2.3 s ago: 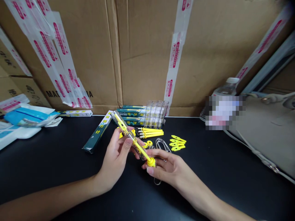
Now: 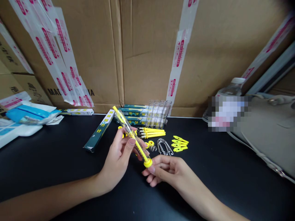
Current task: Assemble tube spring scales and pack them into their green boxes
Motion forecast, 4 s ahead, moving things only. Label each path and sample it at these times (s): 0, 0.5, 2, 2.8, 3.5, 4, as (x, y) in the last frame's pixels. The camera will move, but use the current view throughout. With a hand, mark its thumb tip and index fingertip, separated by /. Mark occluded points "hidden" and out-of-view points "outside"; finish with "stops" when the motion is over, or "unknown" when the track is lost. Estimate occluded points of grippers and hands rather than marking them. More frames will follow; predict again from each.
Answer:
clear tube spring scale with yellow rod and hook: (132, 136) (132, 136) (142, 141) (140, 142) (139, 144) (135, 141)
left hand: (136, 136)/(136, 132) (135, 135)/(136, 131) (144, 147)/(148, 142) (143, 142)/(144, 139) (142, 145)/(146, 140) (140, 144)/(139, 135)
right hand: (146, 166)/(147, 171) (146, 169)/(145, 170) (142, 176)/(144, 182) (142, 171)/(138, 178) (145, 170)/(140, 181) (148, 164)/(140, 176)

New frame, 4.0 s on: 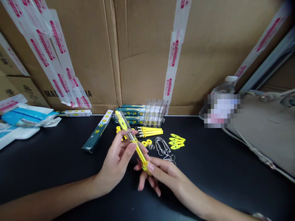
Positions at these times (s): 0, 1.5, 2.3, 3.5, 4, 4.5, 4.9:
clear tube spring scale with yellow rod and hook: (132, 140) (124, 140) (125, 140) (126, 137) (123, 136) stops
left hand: (137, 142)/(136, 134) (125, 138)/(126, 134) (127, 142)/(127, 136) (125, 135)/(127, 129) (124, 135)/(125, 128) stops
right hand: (145, 161)/(138, 174) (139, 174)/(141, 152) (145, 172)/(145, 155) (145, 171)/(140, 154) (145, 169)/(144, 152) (144, 174)/(147, 153) (152, 171)/(157, 183)

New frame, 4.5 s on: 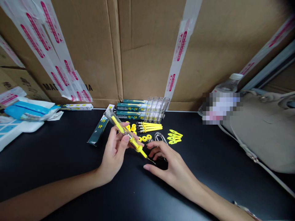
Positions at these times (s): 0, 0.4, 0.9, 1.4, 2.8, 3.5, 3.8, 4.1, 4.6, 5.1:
clear tube spring scale with yellow rod and hook: (126, 133) (127, 134) (125, 133) (124, 131) (132, 132) (134, 133) (134, 134) (135, 140) stops
left hand: (128, 134)/(128, 126) (129, 134)/(128, 126) (128, 131)/(126, 125) (126, 129)/(124, 123) (141, 144)/(137, 129) (143, 144)/(141, 128) (141, 142)/(140, 127) (141, 142)/(138, 126) (141, 142)/(138, 126) (143, 146)/(139, 128)
right hand: (145, 167)/(148, 149) (152, 164)/(156, 174) (155, 165)/(158, 177) (145, 165)/(145, 151) (145, 164)/(145, 165) (148, 161)/(147, 165) (148, 161)/(147, 166) (148, 162)/(146, 167) (141, 180)/(145, 175) (143, 173)/(144, 172)

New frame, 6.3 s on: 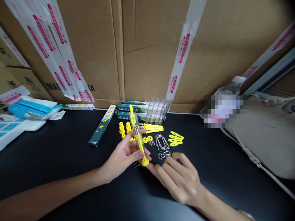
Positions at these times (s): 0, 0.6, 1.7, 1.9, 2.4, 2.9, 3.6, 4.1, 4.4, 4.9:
clear tube spring scale with yellow rod and hook: (138, 136) (138, 129) (135, 130) (130, 127) (126, 120) (128, 122) (138, 129) (139, 134) (137, 130) (136, 128)
left hand: (147, 151)/(144, 131) (151, 148)/(145, 127) (144, 136)/(135, 116) (140, 129)/(132, 111) (136, 123)/(126, 105) (138, 124)/(127, 108) (147, 145)/(149, 136) (149, 151)/(151, 142) (147, 147)/(148, 139) (147, 146)/(148, 135)
right hand: (152, 164)/(159, 174) (152, 158)/(156, 159) (142, 172)/(147, 162) (143, 170)/(146, 164) (145, 162)/(145, 163) (144, 159)/(142, 165) (145, 158)/(141, 158) (145, 157)/(147, 162) (145, 159)/(141, 159) (147, 160)/(140, 156)

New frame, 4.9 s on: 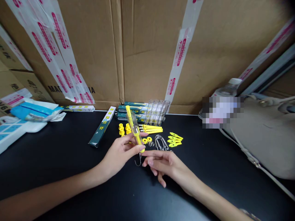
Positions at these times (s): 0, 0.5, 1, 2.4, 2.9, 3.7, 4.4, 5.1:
clear tube spring scale with yellow rod and hook: (135, 129) (158, 147) (164, 152) (155, 144) (154, 148) (144, 138) (133, 128) (143, 138)
yellow plastic end cap: hidden (134, 129) (134, 129) (134, 129) (134, 129) (134, 129) (141, 128) (167, 128)
left hand: (146, 147)/(147, 136) (154, 169)/(152, 169) (157, 172)/(157, 152) (140, 160)/(140, 158) (135, 157)/(140, 157) (127, 150)/(131, 154) (122, 139)/(123, 146) (128, 144)/(130, 146)
right hand: (146, 160)/(139, 156) (158, 160)/(157, 144) (171, 153)/(174, 137) (162, 141)/(161, 130) (156, 145)/(155, 144) (140, 141)/(139, 135) (135, 129)/(135, 128) (164, 133)/(163, 130)

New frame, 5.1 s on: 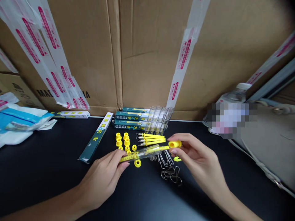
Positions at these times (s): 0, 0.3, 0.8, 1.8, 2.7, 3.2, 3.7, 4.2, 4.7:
clear tube spring scale with yellow rod and hook: (144, 153) (145, 154) (146, 153) (144, 153) (144, 156) (143, 157) (141, 157) (141, 161) (141, 157)
yellow plastic end cap: (175, 145) (172, 149) (173, 146) (169, 145) (162, 150) (161, 150) (158, 149) (156, 154) (157, 149)
left hand: (125, 161)/(128, 162) (126, 162)/(128, 163) (126, 162)/(128, 165) (126, 163)/(130, 163) (129, 164)/(131, 164) (129, 166)/(130, 169) (128, 166)/(127, 173) (129, 168)/(125, 175) (127, 167)/(129, 165)
right hand: (170, 149)/(169, 144) (166, 152)/(166, 146) (167, 149)/(168, 143) (171, 150)/(165, 134) (165, 153)/(161, 141) (163, 152)/(158, 146) (163, 151)/(159, 145) (161, 156)/(157, 151) (165, 155)/(160, 144)

